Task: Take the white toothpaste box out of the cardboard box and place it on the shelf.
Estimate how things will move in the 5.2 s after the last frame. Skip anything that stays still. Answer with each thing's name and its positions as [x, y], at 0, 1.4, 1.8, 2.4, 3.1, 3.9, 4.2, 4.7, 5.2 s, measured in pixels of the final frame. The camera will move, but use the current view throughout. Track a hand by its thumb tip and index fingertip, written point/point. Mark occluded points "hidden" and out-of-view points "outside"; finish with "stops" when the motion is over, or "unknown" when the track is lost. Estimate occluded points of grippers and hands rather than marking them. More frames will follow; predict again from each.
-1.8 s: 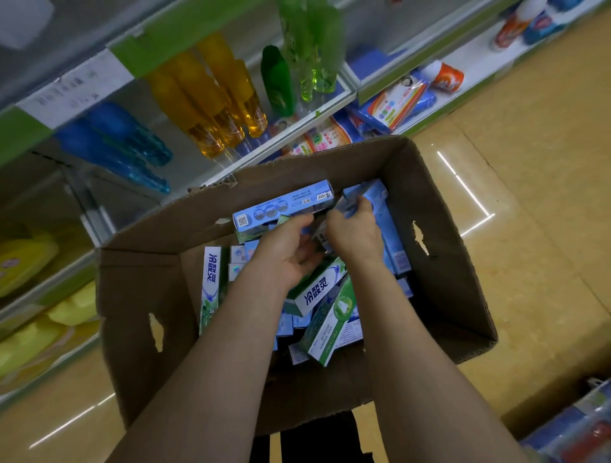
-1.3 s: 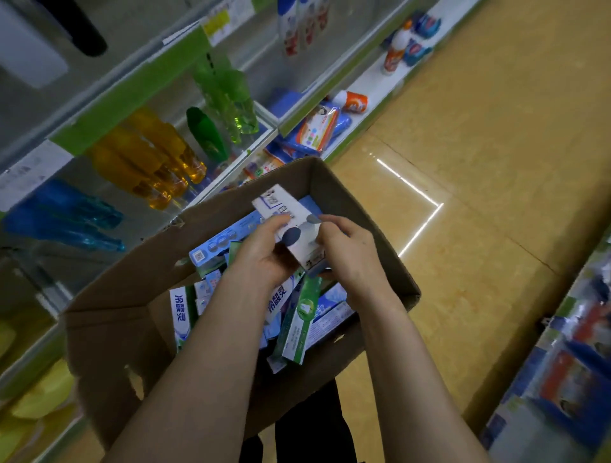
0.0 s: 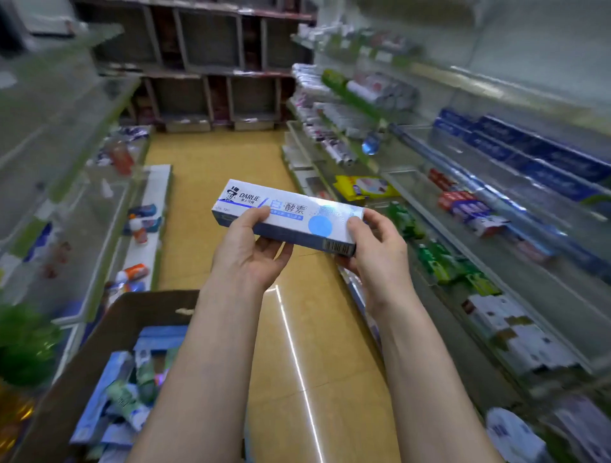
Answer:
white and blue Darlie toothpaste box: [288, 217] outside outside outside outside outside outside outside outside
left hand: [277, 211]/[270, 207] outside outside outside outside outside outside outside outside
right hand: [352, 217]/[354, 208] outside outside outside outside outside outside outside outside

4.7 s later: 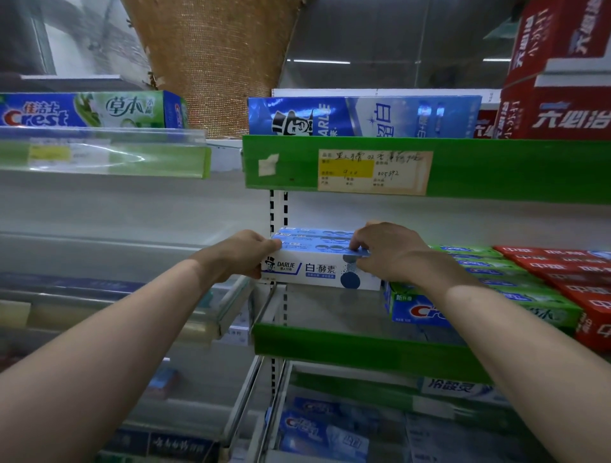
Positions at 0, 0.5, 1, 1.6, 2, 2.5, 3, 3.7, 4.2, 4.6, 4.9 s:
white and blue Darlie toothpaste box: [320, 265] [322, 267] [344, 260] stops
left hand: [281, 242]/[279, 262] [310, 252]/[306, 236] [217, 258]/[216, 242] outside unknown
right hand: [356, 255]/[348, 245] [346, 257]/[333, 246] [225, 258]/[215, 263] outside unknown

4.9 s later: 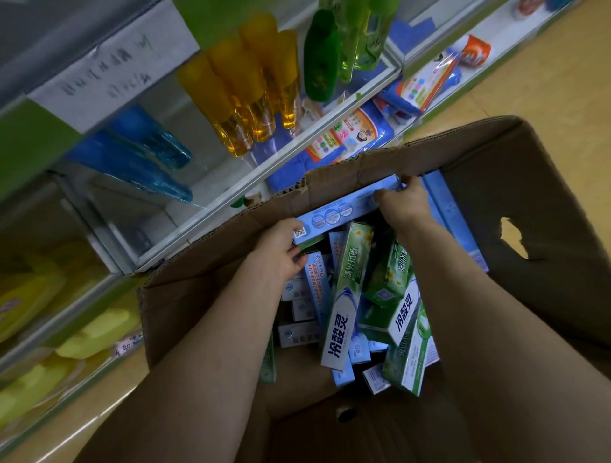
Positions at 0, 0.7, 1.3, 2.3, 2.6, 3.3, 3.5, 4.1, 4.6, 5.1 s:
white and blue Darlie toothpaste box: [346, 209] [395, 212] [567, 207] hidden hidden hidden hidden hidden hidden hidden
left hand: [308, 228]/[307, 234] [335, 201]/[337, 211] outside unknown
right hand: [379, 188]/[397, 175] [489, 177]/[502, 189] outside unknown

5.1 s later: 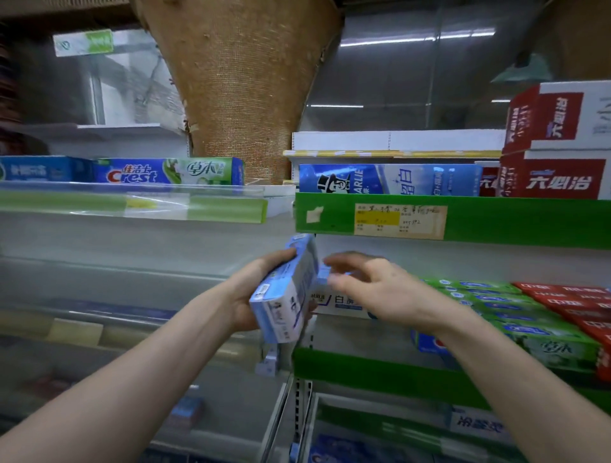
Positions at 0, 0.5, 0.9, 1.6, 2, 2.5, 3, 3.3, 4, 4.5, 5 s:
white and blue Darlie toothpaste box: [286, 288] [281, 301] [329, 290] [343, 306] [344, 305] [335, 303] [338, 303] [340, 304] [342, 307] [316, 325] [316, 325]
left hand: [302, 253]/[317, 280] [288, 276]/[295, 305] [291, 288]/[288, 276] [304, 309]/[298, 289] [310, 297]/[302, 295] [305, 238]/[314, 271] [303, 240]/[321, 276] [321, 243]/[318, 269] [311, 307]/[314, 277] [306, 273]/[302, 254] [134, 396]/[134, 387]
right hand: [324, 274]/[316, 257] [320, 303]/[312, 270] [352, 290]/[353, 271] [371, 306]/[364, 281] [386, 313]/[379, 279] [383, 315]/[381, 283] [385, 314]/[382, 277] [386, 314]/[385, 279] [379, 301]/[372, 280] [318, 264]/[313, 256] [134, 399]/[121, 417]

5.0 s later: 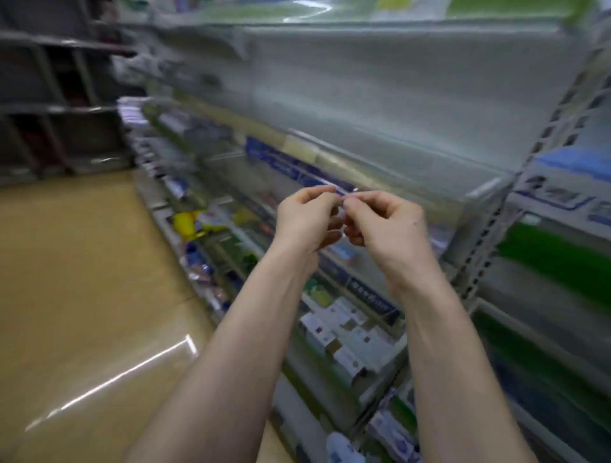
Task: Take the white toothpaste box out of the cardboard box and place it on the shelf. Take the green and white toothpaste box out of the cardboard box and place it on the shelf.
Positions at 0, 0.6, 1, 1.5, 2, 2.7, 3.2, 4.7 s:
green and white toothpaste box: hidden outside outside outside outside outside outside [280, 119]
left hand: [338, 202]/[341, 194] outside/[4, 409] outside outside outside outside outside [256, 94]/[266, 103]
right hand: [346, 197]/[339, 202] outside outside outside outside outside outside [292, 137]/[300, 113]

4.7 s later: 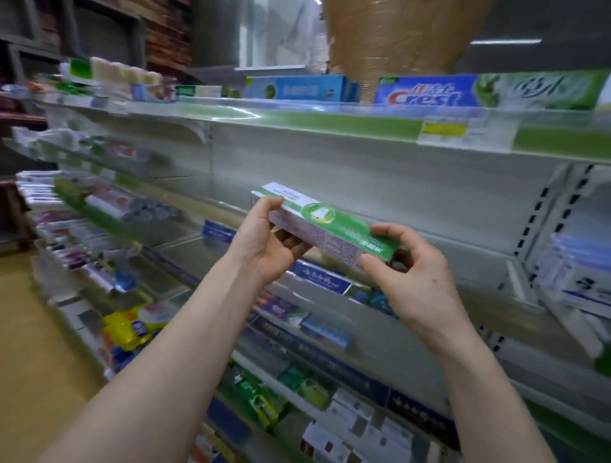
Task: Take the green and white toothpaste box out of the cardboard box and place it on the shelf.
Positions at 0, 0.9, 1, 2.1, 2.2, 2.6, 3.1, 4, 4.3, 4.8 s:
green and white toothpaste box: [325, 227] [404, 202] [405, 204] [462, 228] [458, 228] [456, 225] [452, 224] [466, 224] [466, 224] hidden
left hand: [292, 200]/[299, 207] [381, 183]/[379, 194] [409, 196]/[407, 206] [437, 220]/[436, 214] [431, 220]/[430, 211] [425, 218]/[421, 203] [416, 209]/[421, 202] [389, 187]/[394, 181] [297, 200]/[299, 195] [38, 408]/[33, 404]
right hand: [359, 255]/[366, 229] [443, 217]/[443, 222] [431, 226]/[433, 231] [514, 235]/[500, 230] [524, 235]/[507, 225] [526, 232]/[511, 228] [507, 221]/[495, 221] [389, 182]/[387, 201] [299, 196]/[297, 208] [33, 402]/[33, 421]

